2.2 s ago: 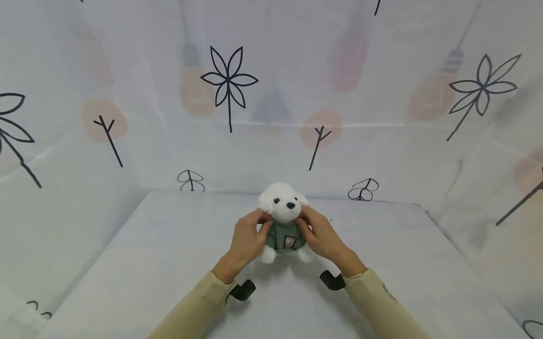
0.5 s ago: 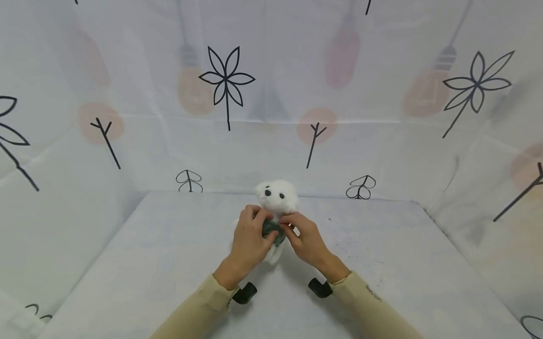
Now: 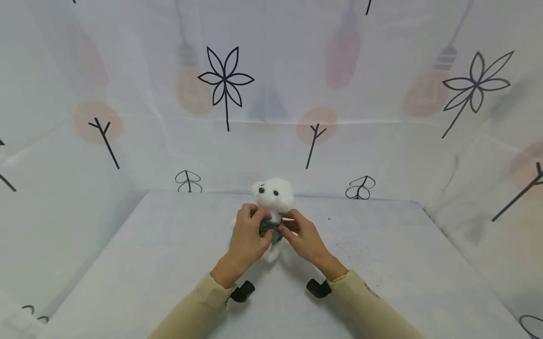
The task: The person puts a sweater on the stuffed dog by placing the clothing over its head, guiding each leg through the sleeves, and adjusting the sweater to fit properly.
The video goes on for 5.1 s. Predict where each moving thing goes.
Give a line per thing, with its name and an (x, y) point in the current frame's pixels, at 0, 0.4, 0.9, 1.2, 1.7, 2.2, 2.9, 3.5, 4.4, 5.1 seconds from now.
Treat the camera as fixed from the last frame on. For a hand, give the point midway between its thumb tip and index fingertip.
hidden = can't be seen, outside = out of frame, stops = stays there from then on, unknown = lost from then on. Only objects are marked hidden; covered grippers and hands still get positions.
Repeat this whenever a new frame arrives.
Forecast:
white stuffed dog: (271, 219) (272, 224) (274, 225) (275, 229) (275, 229) (273, 230) (276, 234) stops
small green sweater: (271, 231) (269, 233) (273, 234) (272, 236) (273, 237) (272, 236) (277, 239) (275, 238) (275, 239) (275, 245)
left hand: (279, 226) (279, 227) (277, 228) (276, 228) (275, 229) (274, 225) (276, 231) (272, 227) (273, 234) (275, 259)
right hand: (286, 220) (286, 224) (289, 222) (289, 225) (286, 226) (290, 228) (292, 230) (296, 234) (295, 233) (294, 262)

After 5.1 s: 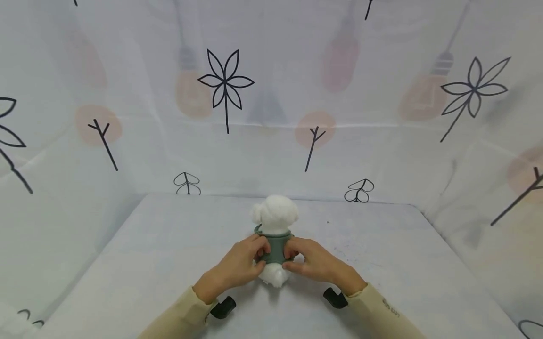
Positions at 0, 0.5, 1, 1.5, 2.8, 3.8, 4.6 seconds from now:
small green sweater: (274, 248) (274, 244) (274, 242) (277, 245) (276, 241) (278, 245) (285, 248)
left hand: (274, 262) (276, 267) (276, 268) (274, 254) (258, 224) (259, 207) (268, 224)
right hand: (293, 265) (290, 272) (290, 274) (294, 246) (291, 242) (285, 227) (297, 221)

